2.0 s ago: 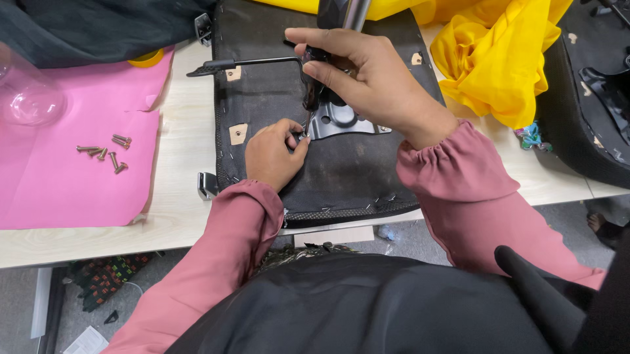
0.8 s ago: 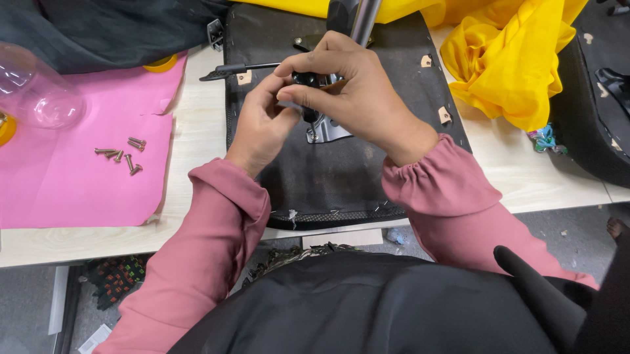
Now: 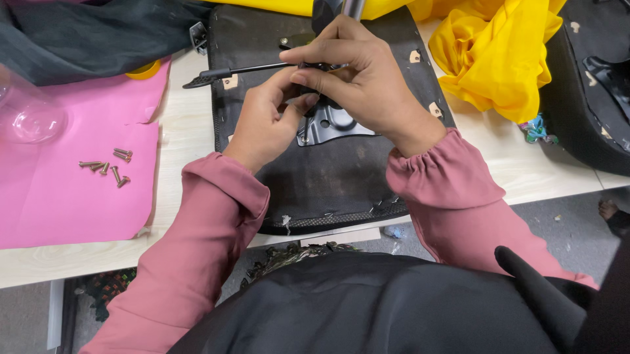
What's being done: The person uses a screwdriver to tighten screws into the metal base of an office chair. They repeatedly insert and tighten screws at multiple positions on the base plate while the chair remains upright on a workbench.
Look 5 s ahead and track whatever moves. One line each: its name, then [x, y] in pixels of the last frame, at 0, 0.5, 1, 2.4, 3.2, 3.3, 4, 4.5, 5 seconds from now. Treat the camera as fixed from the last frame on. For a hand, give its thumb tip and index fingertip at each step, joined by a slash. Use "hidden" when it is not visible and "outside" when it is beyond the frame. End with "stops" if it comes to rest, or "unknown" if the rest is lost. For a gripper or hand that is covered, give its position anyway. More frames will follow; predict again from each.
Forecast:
left hand: [312, 96]/[319, 71] [307, 102]/[315, 84] [315, 103]/[320, 89] [318, 99]/[320, 81] [318, 98]/[308, 80] [316, 98]/[311, 82] [316, 137]/[304, 120] [309, 142]/[302, 135] [308, 141]/[301, 138]
right hand: [298, 78]/[288, 53] [302, 76]/[278, 43] [305, 79]/[287, 46] [306, 73]/[305, 47] [301, 85]/[282, 47] [299, 85]/[284, 50] [307, 58]/[315, 21] [298, 79]/[292, 39] [284, 83]/[282, 45]

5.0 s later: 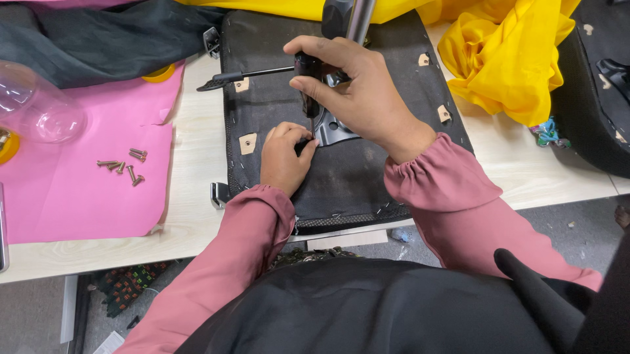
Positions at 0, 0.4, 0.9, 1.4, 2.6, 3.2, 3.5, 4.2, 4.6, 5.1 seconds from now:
black-handled screwdriver: [310, 93] [314, 95] [310, 94] [313, 103] [317, 111] [316, 115] [312, 113] [317, 116] [316, 103] [308, 112]
left hand: [317, 142]/[310, 140] [325, 138]/[309, 119] [315, 115]/[313, 102] [314, 124]/[315, 106] [331, 127]/[322, 97] [332, 115]/[334, 119] [329, 116]/[324, 122] [331, 138]/[321, 115] [316, 143]/[308, 134] [321, 140]/[314, 140]
right hand: [294, 85]/[292, 49] [301, 89]/[304, 45] [300, 67]/[303, 56] [274, 59]/[306, 96] [310, 15]/[306, 68] [258, 81]/[278, 115] [266, 50]/[291, 91] [283, 46]/[299, 86] [269, 76]/[290, 88] [279, 98]/[259, 90]

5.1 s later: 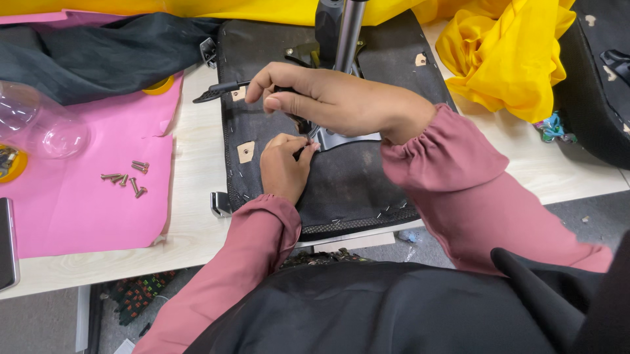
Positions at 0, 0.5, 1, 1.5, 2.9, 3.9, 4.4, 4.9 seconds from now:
black-handled screwdriver: [299, 118] [305, 121] [304, 108] [297, 104] [404, 73] [402, 80] [408, 81] [408, 82]
left hand: [317, 145]/[310, 145] [326, 146]/[309, 140] [322, 123]/[313, 116] [315, 125]/[314, 115] [323, 148]/[306, 127] [366, 141]/[373, 128] [373, 143]/[374, 127] [375, 142]/[376, 130]
right hand: [270, 105]/[250, 99] [272, 86]/[267, 75] [303, 118]/[269, 94] [282, 110]/[257, 75] [405, 38]/[413, 29] [399, 56]/[407, 38] [405, 59]/[413, 41] [404, 60]/[409, 46]

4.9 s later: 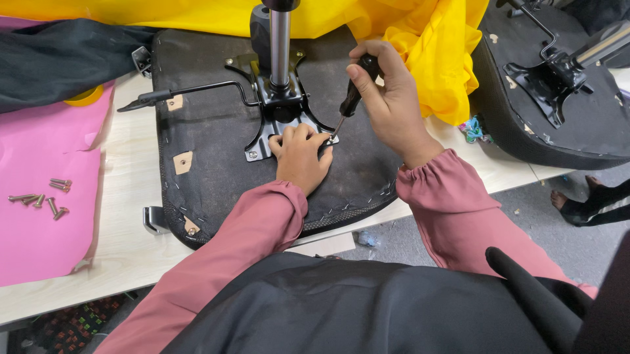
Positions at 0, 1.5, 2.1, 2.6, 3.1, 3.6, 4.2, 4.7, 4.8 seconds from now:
left hand: [330, 150]/[330, 139] [345, 109]/[350, 97] [347, 108]/[356, 99] [354, 110]/[355, 108] [354, 105]/[360, 102] [363, 108]/[371, 103] [379, 105]/[369, 97] [373, 99]/[370, 94] [371, 100]/[370, 94]
right hand: [351, 71]/[354, 58] [331, 90]/[331, 62] [353, 87]/[341, 49] [358, 85]/[337, 53] [351, 85]/[342, 52] [363, 75]/[357, 40] [375, 78]/[357, 31] [368, 81]/[360, 57] [368, 81]/[361, 56]

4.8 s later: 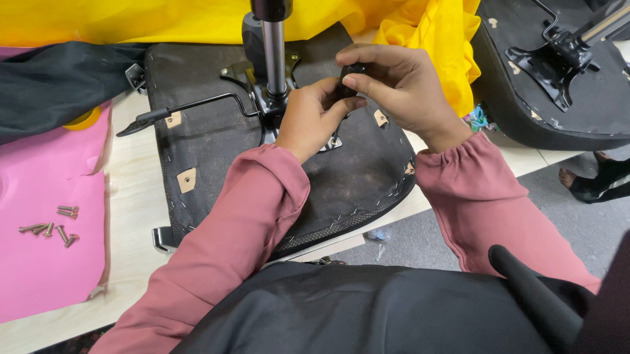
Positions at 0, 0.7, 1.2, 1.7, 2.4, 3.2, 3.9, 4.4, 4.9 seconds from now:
black-handled screwdriver: [348, 88] [344, 92] [334, 92] [328, 100] [315, 83] [338, 75] [293, 71] [285, 81] [260, 106]
left hand: [358, 102]/[356, 95] [345, 116]/[343, 94] [340, 106]/[340, 105] [330, 112]/[334, 103] [265, 166]/[254, 155] [251, 148]/[245, 161] [231, 145]/[228, 161] [219, 94]/[186, 90] outside
right hand: [351, 83]/[343, 59] [338, 73]/[336, 59] [336, 83]/[326, 56] [317, 88]/[319, 59] [305, 88]/[324, 37] [330, 80]/[363, 49] [285, 83]/[311, 54] [270, 86]/[292, 67] [237, 115]/[255, 96]

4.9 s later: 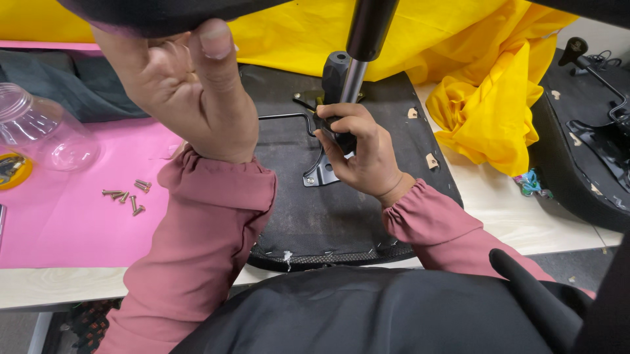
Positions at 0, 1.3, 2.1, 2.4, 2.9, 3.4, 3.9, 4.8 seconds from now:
black-handled screwdriver: [338, 130] [341, 117] [351, 71] [344, 73] [344, 78] [341, 69] [334, 76] [317, 66]
black star-shaped chair base: [374, 2] outside outside stops
left hand: [226, 35]/outside outside [321, 133]/[308, 114] [310, 122]/[308, 121] [302, 121]/[304, 120] [294, 114]/[297, 112] [327, 102]/[316, 94] [292, 96]/[305, 84]
right hand: [316, 135]/[338, 122] [330, 125]/[345, 106] [339, 77]/[357, 52] [334, 78]/[351, 53] [334, 83]/[350, 57] [333, 75]/[337, 47] [329, 79]/[332, 57] [320, 66]/[316, 40]

